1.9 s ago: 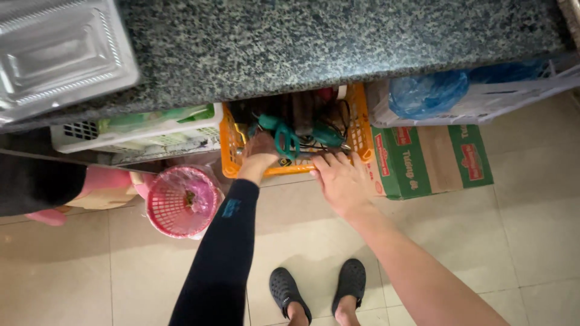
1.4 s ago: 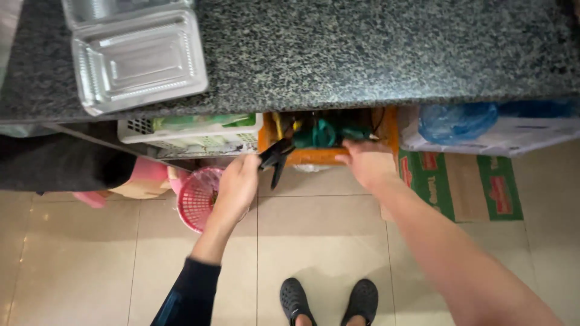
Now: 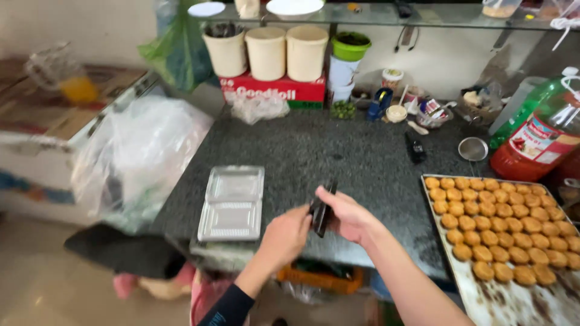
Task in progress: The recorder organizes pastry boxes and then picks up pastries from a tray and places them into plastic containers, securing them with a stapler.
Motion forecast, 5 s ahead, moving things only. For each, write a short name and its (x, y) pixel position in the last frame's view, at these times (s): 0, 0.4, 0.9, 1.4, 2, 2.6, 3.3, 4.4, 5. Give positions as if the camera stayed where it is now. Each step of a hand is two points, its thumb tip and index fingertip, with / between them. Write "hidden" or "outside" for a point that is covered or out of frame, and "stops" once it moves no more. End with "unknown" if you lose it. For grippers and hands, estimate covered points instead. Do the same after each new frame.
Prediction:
black stapler: (322, 209) (330, 191) (339, 160) (355, 152) (345, 160) (337, 147) (295, 196) (291, 194) (311, 198)
stack of clear clamshell containers: (233, 203) (233, 203) (233, 203) (233, 203) (233, 203) (233, 203) (241, 195) (242, 185) (236, 179)
left hand: (309, 219)/(310, 203) (312, 186)/(313, 179) (323, 152)/(315, 165) (330, 151)/(336, 155) (340, 136)/(334, 135) (323, 137)/(324, 133) (246, 201)/(238, 180) (259, 204)/(256, 201) (247, 181)/(248, 183)
right hand: (321, 190)/(312, 194) (335, 179)/(329, 186) (356, 160)/(351, 151) (393, 130)/(378, 126) (347, 167)/(348, 164) (335, 126)/(322, 134) (290, 196)/(296, 185) (289, 194)/(285, 184) (275, 188)/(273, 183)

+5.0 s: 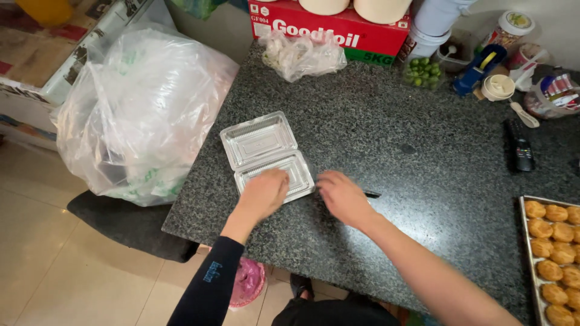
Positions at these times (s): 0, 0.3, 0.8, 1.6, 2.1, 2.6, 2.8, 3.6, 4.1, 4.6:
clear clamshell container: hidden (257, 150) (372, 109) (518, 234) (474, 229) (474, 229) (474, 229) (499, 228) (538, 238) (538, 238)
round golden pastry: (539, 227) (539, 227) (539, 227) (539, 227) (539, 227) (575, 231) (560, 212) (532, 211) stops
round golden pastry: (541, 247) (541, 247) (541, 247) (541, 247) (541, 247) (541, 247) (544, 247) (560, 247) (571, 247) (515, 221)
left hand: (288, 185)/(287, 184) (272, 158)/(273, 156) (382, 155)/(390, 139) (517, 246)/(528, 230) (454, 198)/(444, 193) (449, 192)/(446, 193) (445, 192)/(443, 195) (449, 192)/(446, 189) (459, 199)/(456, 198) (451, 203)/(450, 200)
right hand: (322, 192)/(320, 183) (291, 207)/(285, 188) (410, 169)/(398, 164) outside outside outside (567, 212)/(575, 206) (555, 222)/(555, 212) (574, 255)/(578, 236) (509, 227)/(513, 213)

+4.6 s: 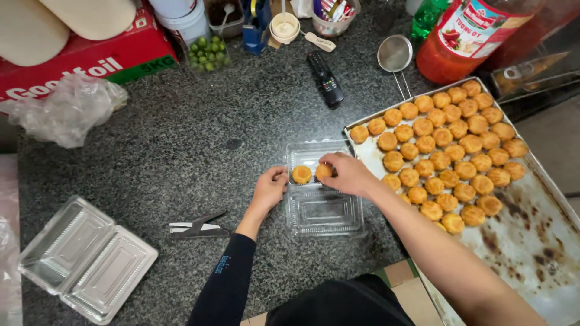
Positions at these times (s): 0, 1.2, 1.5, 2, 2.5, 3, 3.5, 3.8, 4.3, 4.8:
round golden pastry: (391, 182) (390, 178) (394, 173) (352, 178) stops
round golden pastry: (359, 134) (359, 134) (359, 134) (359, 134) (359, 134) (370, 129) (317, 155) (307, 161) stops
left hand: (286, 175)/(287, 171) (318, 166)/(320, 160) (312, 167)/(313, 159) (338, 176)/(335, 167) (334, 163)/(333, 151) (309, 155)/(307, 144) (296, 175)/(292, 169) (294, 176)/(291, 169) (322, 157)/(320, 146) (315, 152)/(312, 139)
right hand: (322, 180)/(322, 163) (392, 187)/(396, 172) (392, 182)/(397, 164) (350, 182)/(350, 168) (371, 140)/(369, 123) (375, 136)/(370, 120) (309, 158)/(323, 149) (303, 161)/(317, 153) (397, 145)/(404, 139) (375, 132)/(383, 116)

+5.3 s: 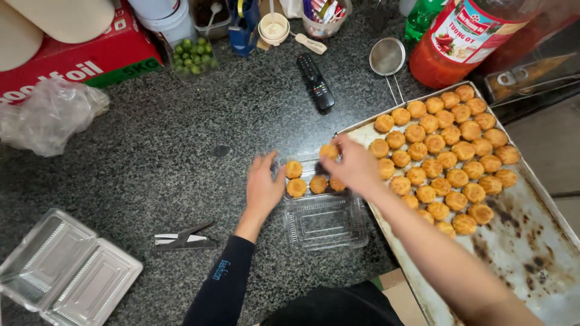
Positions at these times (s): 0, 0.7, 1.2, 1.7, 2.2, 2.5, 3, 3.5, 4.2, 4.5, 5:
round golden pastry: (329, 152) (312, 176) stops
round golden pastry: (379, 148) (373, 150) (371, 151) (451, 149) (435, 153) (378, 147) (341, 152) (347, 164) (344, 166) (328, 174) (343, 196)
round golden pastry: (395, 139) (395, 139) (397, 139) (399, 138) (401, 138) (367, 142) (328, 149) (335, 163) (334, 169) (332, 179) (330, 192)
left hand: (283, 169)/(276, 153) (282, 177)/(270, 150) (333, 144)/(326, 117) (398, 145)/(413, 133) (406, 146)/(410, 124) (374, 151)/(370, 129) (332, 157)/(330, 138) (331, 173)/(335, 140) (325, 173)/(332, 162) (256, 187)/(258, 173) (187, 277)/(193, 247)
right hand: (324, 157)/(337, 142) (362, 149)/(368, 140) (374, 157)/(373, 137) (456, 146)/(457, 135) (441, 156)/(441, 138) (385, 152)/(381, 135) (345, 155)/(338, 141) (349, 173)/(347, 147) (351, 179)/(352, 168) (330, 164)/(332, 160) (267, 192)/(264, 203)

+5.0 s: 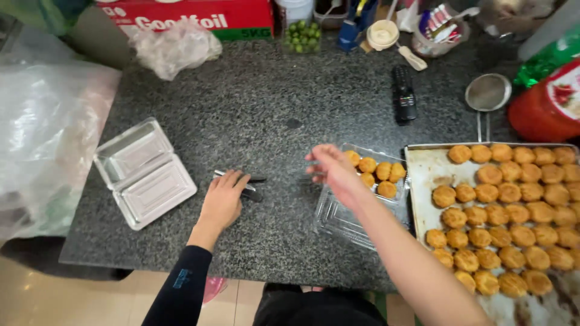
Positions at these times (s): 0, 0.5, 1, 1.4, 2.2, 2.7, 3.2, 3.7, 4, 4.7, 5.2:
black stapler: (239, 184) (282, 173) (382, 198) (449, 237) (443, 224) (416, 238) (409, 302) (365, 308) (349, 302) (342, 292) (344, 285)
clear clamshell container: (364, 197) (364, 197) (364, 197) (361, 192) (325, 194) (304, 192) (317, 204) (335, 261) (330, 262) (332, 261) (332, 257)
left hand: (235, 197)/(247, 175) (263, 186)/(261, 157) (305, 225)/(310, 206) (356, 254)/(364, 247) (296, 244)/(304, 231) (268, 186)/(254, 159) (315, 230)/(311, 196) (321, 290)/(336, 263) (321, 291)/(333, 265) (320, 291)/(332, 264) (322, 287)/(332, 258)
right hand: (321, 146)/(315, 155) (297, 174)/(274, 190) (355, 207)/(353, 209) (429, 250)/(431, 252) (433, 245)/(427, 224) (422, 243)/(395, 248) (433, 323)/(383, 305) (379, 321)/outside (353, 316)/outside (334, 315)/outside (336, 315)/(345, 316)

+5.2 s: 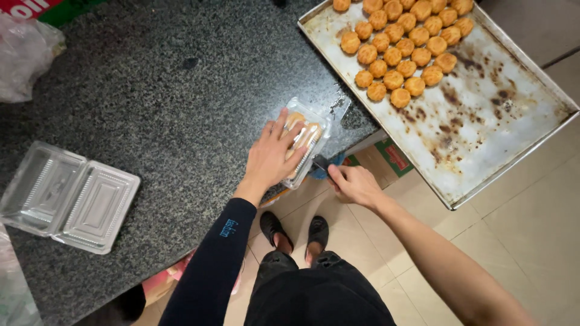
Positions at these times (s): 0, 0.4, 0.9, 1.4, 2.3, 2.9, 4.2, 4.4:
black stapler: (324, 165) (366, 140) (355, 136) (347, 164) (324, 168) (350, 164) (348, 171) (343, 179)
clear clamshell container: (303, 142) (288, 128) (289, 132) (291, 125) (289, 125) (289, 122) (267, 168) (268, 168)
left hand: (305, 150)/(301, 123) (282, 134)/(258, 110) (291, 157)/(291, 166) (312, 160)/(313, 168) (306, 163)/(308, 172) (297, 161)/(298, 169) (312, 150)/(308, 153) (314, 154)/(310, 158)
right hand: (329, 175)/(336, 176) (354, 141)/(342, 142) (343, 146)/(341, 149) (354, 155)/(350, 178) (332, 165)/(340, 183) (341, 178)/(348, 179) (357, 160)/(355, 189) (352, 170)/(356, 191)

